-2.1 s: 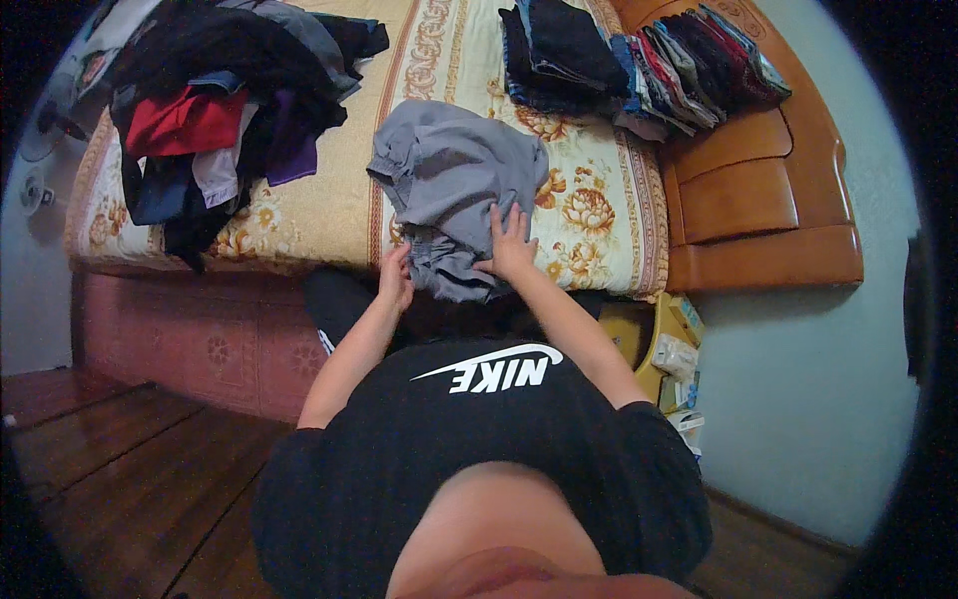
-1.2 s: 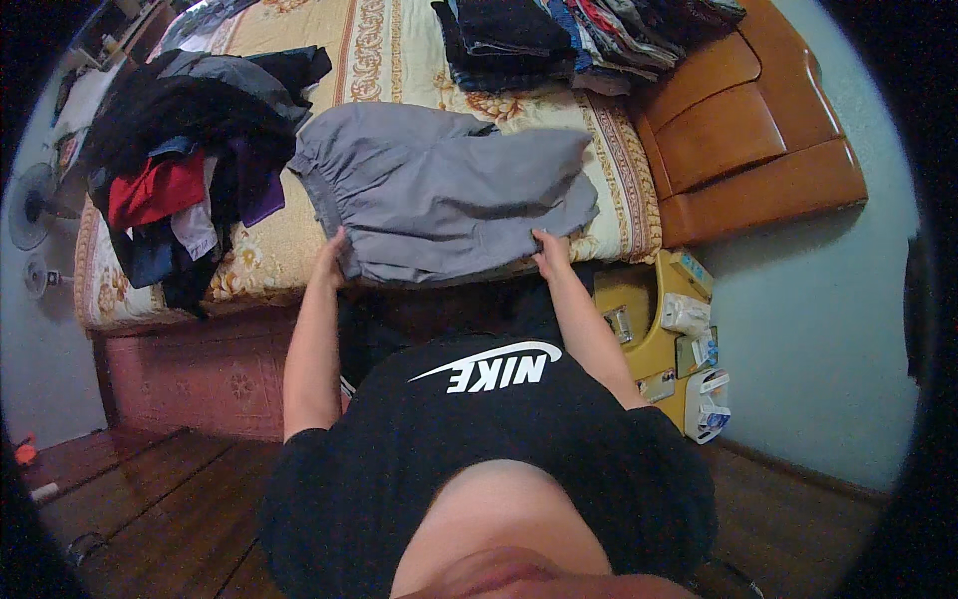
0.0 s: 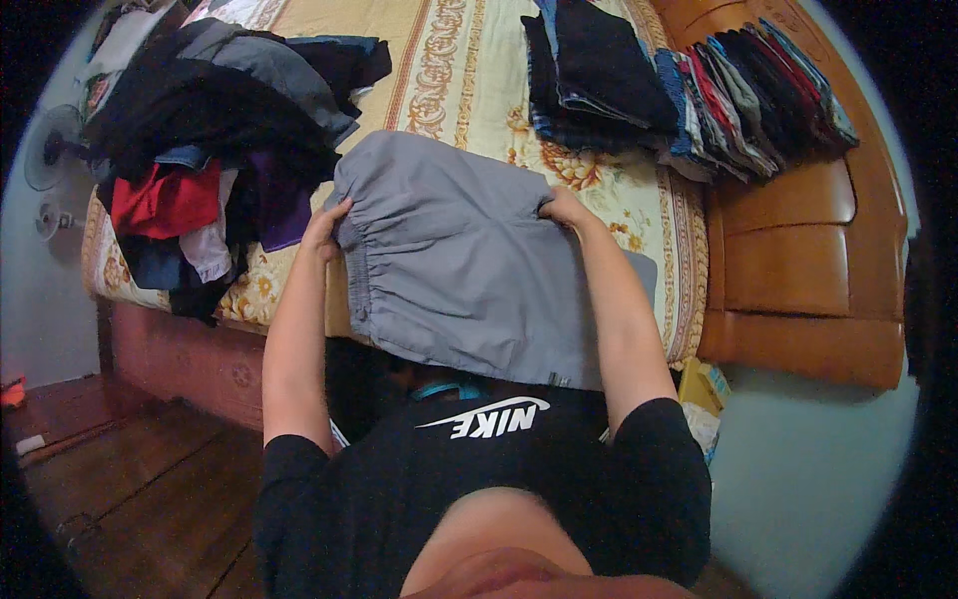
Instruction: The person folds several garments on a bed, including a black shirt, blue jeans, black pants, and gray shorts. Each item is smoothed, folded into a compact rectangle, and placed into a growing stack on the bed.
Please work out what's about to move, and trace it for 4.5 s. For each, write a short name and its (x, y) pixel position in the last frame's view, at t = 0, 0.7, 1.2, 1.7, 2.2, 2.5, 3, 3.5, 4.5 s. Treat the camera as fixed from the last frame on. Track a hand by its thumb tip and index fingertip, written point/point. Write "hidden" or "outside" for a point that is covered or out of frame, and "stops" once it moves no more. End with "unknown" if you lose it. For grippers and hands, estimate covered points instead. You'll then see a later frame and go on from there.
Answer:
gray shorts: (467, 258) (483, 267) (484, 263) (483, 259) (481, 259) (490, 258) (483, 254) (474, 246) (514, 300)
left hand: (349, 200)/(347, 196) (348, 220)/(317, 192) (344, 175)/(328, 161) (332, 228)/(298, 216) (348, 284)/(331, 277) (353, 306)/(338, 308) (385, 300)/(373, 271) (350, 178)/(340, 156) (368, 343)/(369, 340)
right hand: (540, 205)/(545, 192) (605, 252)/(609, 246) (600, 185)/(605, 191) (636, 270)/(652, 264) (636, 250)/(654, 252) (629, 313)/(632, 316) (590, 293)/(608, 269) (553, 191)/(569, 159) (627, 370)/(625, 350)

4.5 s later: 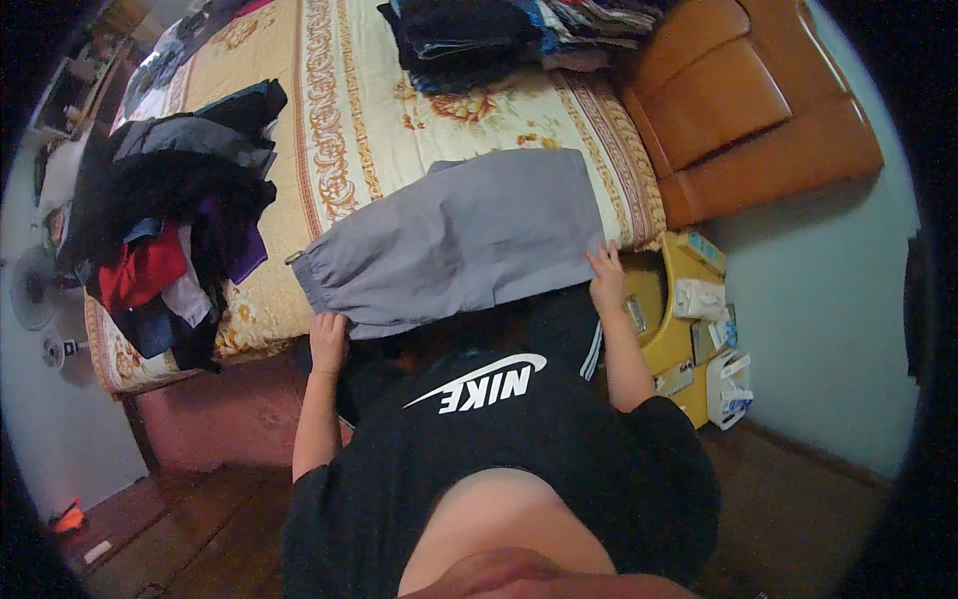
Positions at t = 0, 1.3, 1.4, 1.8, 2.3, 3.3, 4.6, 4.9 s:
gray shorts: (457, 240) (417, 191) (420, 206) (425, 212) (424, 226) (405, 235) stops
left hand: (343, 326)/(342, 321) (247, 212)/(247, 211) (256, 236)/(258, 241) (281, 272)/(273, 275) (284, 273)/(284, 280) (285, 270)/(291, 274) (282, 266)/(288, 270) (285, 271)/(278, 275)
right hand: (602, 270)/(591, 251) (574, 167)/(574, 164) (556, 183)/(557, 185) (558, 217)/(561, 218) (553, 174)/(565, 167) (439, 144)/(448, 137) (529, 189)/(538, 165) (470, 234)/(474, 204)

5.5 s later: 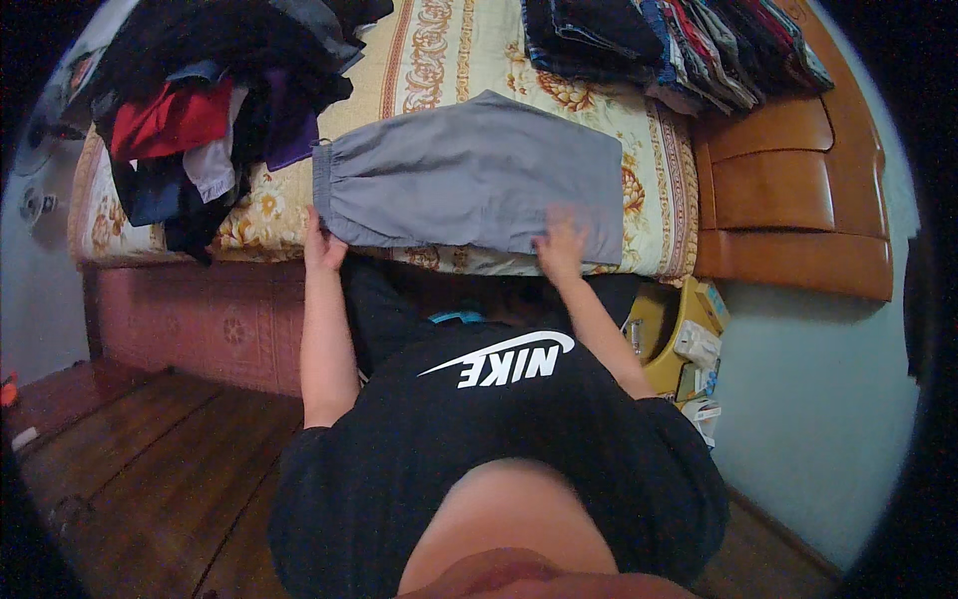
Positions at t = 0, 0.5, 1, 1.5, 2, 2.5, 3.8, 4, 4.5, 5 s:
gray shorts: (473, 177) (485, 174) (540, 171) (555, 183) stops
left hand: (311, 205)/(333, 196) (361, 174)/(355, 158) (579, 234)/(591, 197) (500, 243)/(516, 227) (489, 249)/(502, 228) (502, 262)/(507, 255) (500, 255)/(527, 244) (509, 249)/(529, 237) (510, 259)/(541, 243) (529, 172)/(533, 142)
right hand: (538, 237)/(553, 209) (467, 211)/(476, 192) (586, 178)/(583, 175) (609, 202)/(612, 190) (586, 178)/(599, 159) (484, 130)/(494, 119) (604, 220)/(615, 225) (614, 212)/(620, 221) (590, 209)/(608, 193) (583, 169)/(604, 156)

